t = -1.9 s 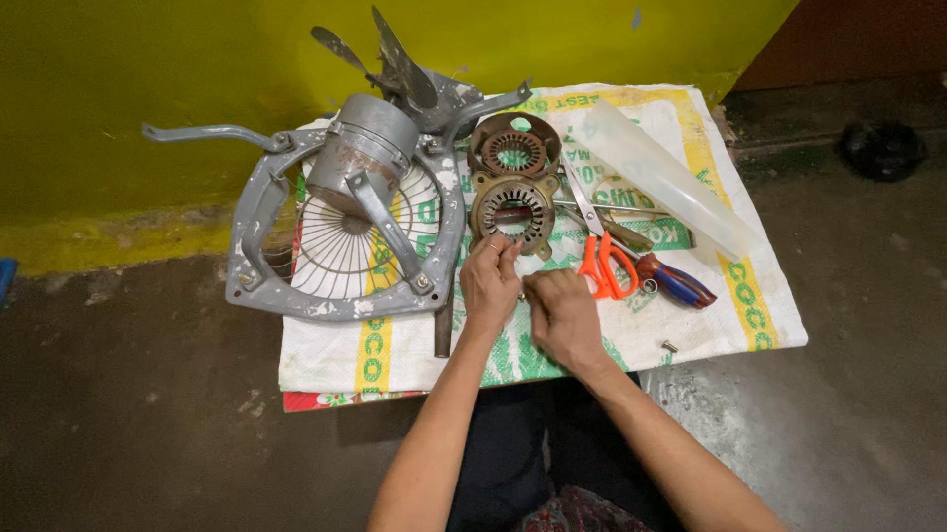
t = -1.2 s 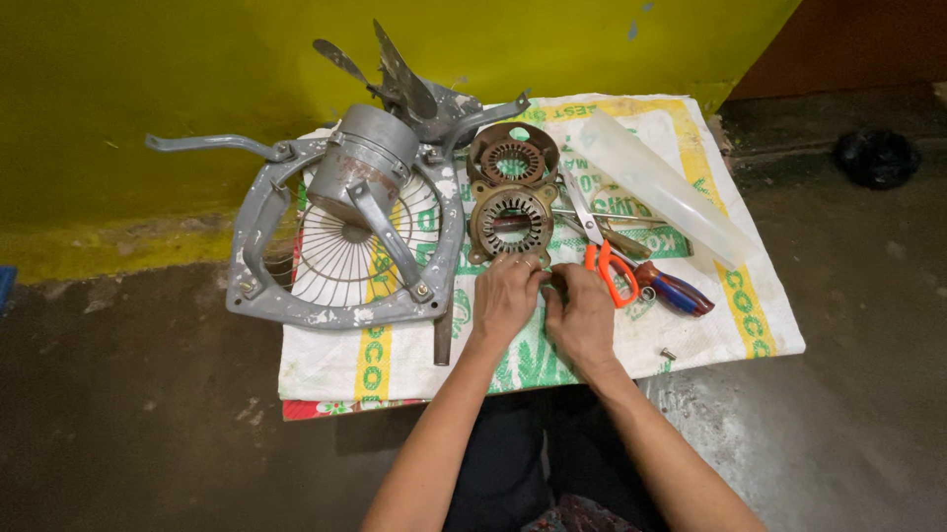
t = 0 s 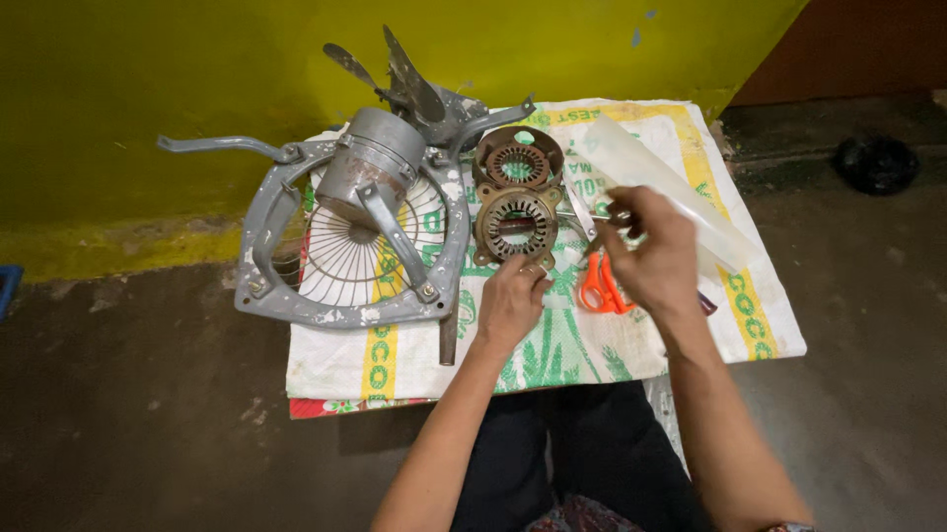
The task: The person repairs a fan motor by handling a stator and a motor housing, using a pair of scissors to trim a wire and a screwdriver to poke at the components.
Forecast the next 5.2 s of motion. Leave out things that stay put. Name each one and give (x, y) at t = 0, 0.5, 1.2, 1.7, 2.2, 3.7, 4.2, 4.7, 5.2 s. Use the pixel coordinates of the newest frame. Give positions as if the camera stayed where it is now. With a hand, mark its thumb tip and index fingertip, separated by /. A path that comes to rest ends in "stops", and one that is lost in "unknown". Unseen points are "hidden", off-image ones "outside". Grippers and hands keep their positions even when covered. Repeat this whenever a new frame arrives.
small translucent insulation piece: (543, 272) (551, 281) (559, 290) stops
left hand: (547, 280)/(544, 272) (548, 297)/(543, 288) (554, 313)/(551, 284) (554, 312)/(558, 282) (556, 312)/(561, 283) (556, 311)/(558, 283) (558, 308)/(557, 284) (557, 310)/(555, 292) (561, 310)/(554, 296)
right hand: (603, 225)/(609, 195) (579, 258)/(585, 254) (570, 259)/(588, 246) (573, 255)/(593, 246) (570, 259)/(591, 251) (574, 260)/(591, 249) (570, 261)/(588, 250) (569, 263)/(588, 252) (568, 266)/(579, 252)

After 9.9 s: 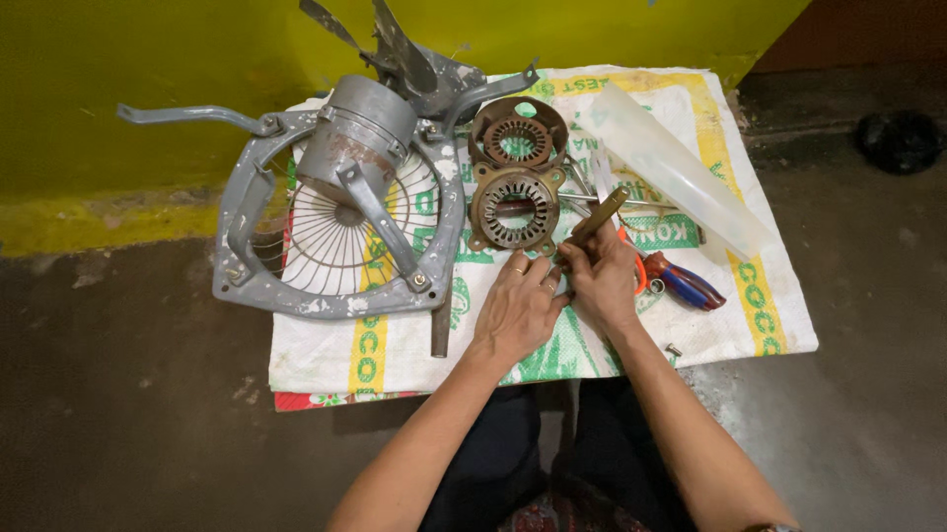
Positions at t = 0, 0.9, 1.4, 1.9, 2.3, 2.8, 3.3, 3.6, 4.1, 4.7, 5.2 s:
olive-brown pen-like pointed tool: (596, 219) (594, 217) (616, 221) (606, 243) (608, 244) (613, 246) (617, 246) (613, 247) (612, 260) stops
left hand: (563, 299)/(554, 275) (562, 302)/(552, 276) (560, 291)/(554, 266) (537, 276)/(541, 252) (545, 271)/(543, 258) (535, 279)/(538, 266) (546, 272)/(540, 262) (544, 270)/(553, 250) stops
right hand: (568, 245)/(577, 233) (568, 242)/(577, 227) (574, 235)/(586, 214) (568, 255)/(579, 246) (571, 254)/(583, 242) (573, 251)/(583, 252) (574, 250)/(585, 243) (572, 253)/(580, 251) (572, 258)/(581, 258) stops

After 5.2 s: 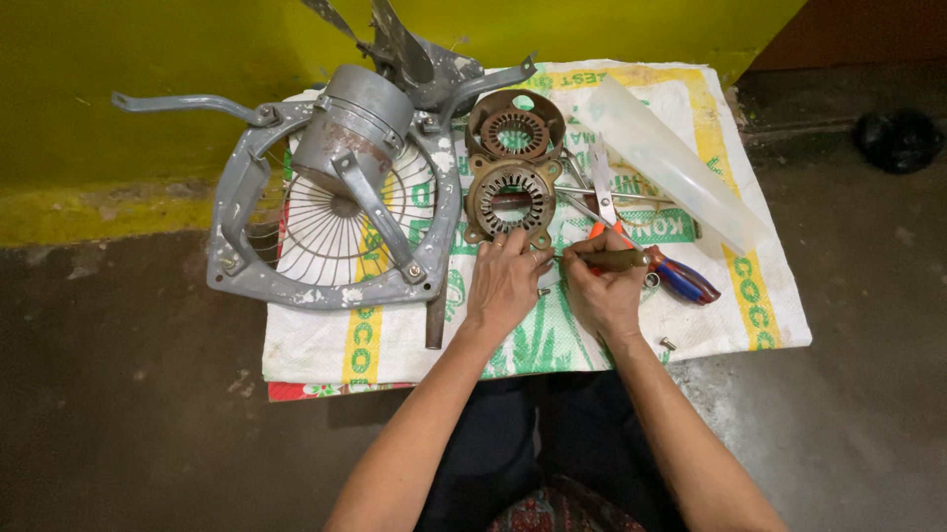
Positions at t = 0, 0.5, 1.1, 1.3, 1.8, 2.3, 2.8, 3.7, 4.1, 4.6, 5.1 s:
olive-brown pen-like pointed tool: (610, 259) (611, 270) (608, 270) (609, 272) (624, 264) (591, 214) (612, 207) stops
small translucent insulation piece: (549, 272) (548, 273) (548, 275) (548, 274) (550, 278) (543, 266) (544, 255) (534, 251) stops
left hand: (542, 266)/(549, 254) (531, 266)/(550, 250) (529, 266)/(550, 249) (529, 266)/(549, 249) (545, 274)/(547, 254) (532, 269)/(537, 259) (540, 254)/(544, 248) (526, 242)/(529, 240) (528, 245)/(526, 245) (526, 257)/(522, 252) (526, 258)/(525, 250)
right hand: (568, 255)/(574, 254) (568, 257)/(572, 261) (569, 259)/(573, 265) (570, 261)/(573, 265) (574, 261)/(579, 260) (570, 241)/(589, 217) (552, 248)/(552, 240) (538, 265)/(541, 235) (540, 266)/(539, 236) (536, 268)/(536, 246) (548, 268)/(542, 255)

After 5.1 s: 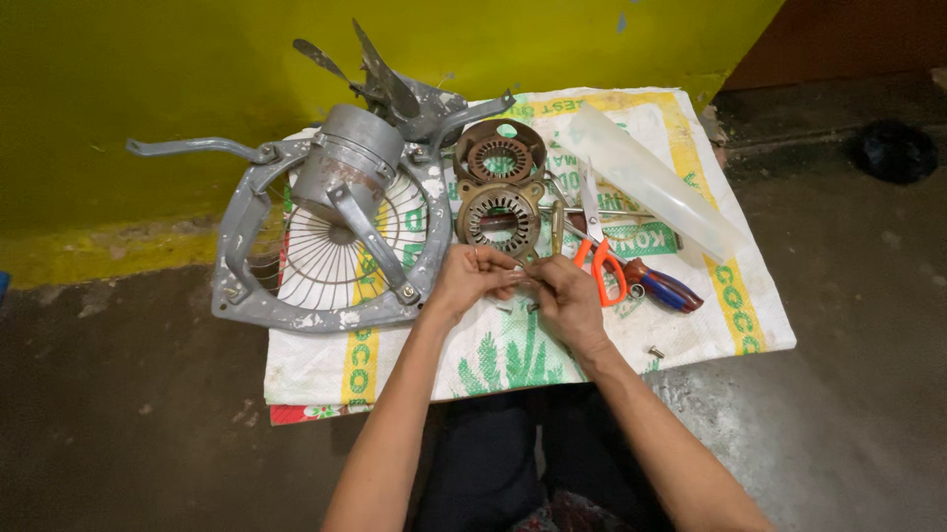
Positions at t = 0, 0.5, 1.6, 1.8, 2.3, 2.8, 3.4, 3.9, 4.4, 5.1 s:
slotted metal stator with four lugs: (497, 223) (497, 223) (497, 223) (502, 225) (503, 224) (508, 231) (509, 220) stops
small translucent insulation piece: (521, 272) (527, 270) (530, 265) (530, 264) (530, 264) (528, 266) (528, 267) (528, 249) stops
left hand: (516, 276)/(515, 268) (523, 267)/(524, 265) (519, 233)/(528, 228) (522, 177)/(509, 163) (530, 196)/(501, 183) (552, 226)/(523, 208) (548, 202)/(520, 200) (550, 198)/(532, 197) (554, 196)/(536, 190) (553, 197)/(535, 189)
right hand: (537, 284)/(530, 272) (536, 278)/(533, 272) (540, 271)/(540, 270) (541, 271)/(544, 271) (536, 272)/(540, 268) (534, 276)/(537, 271) (532, 277)/(537, 274) (533, 257)/(537, 253) stops

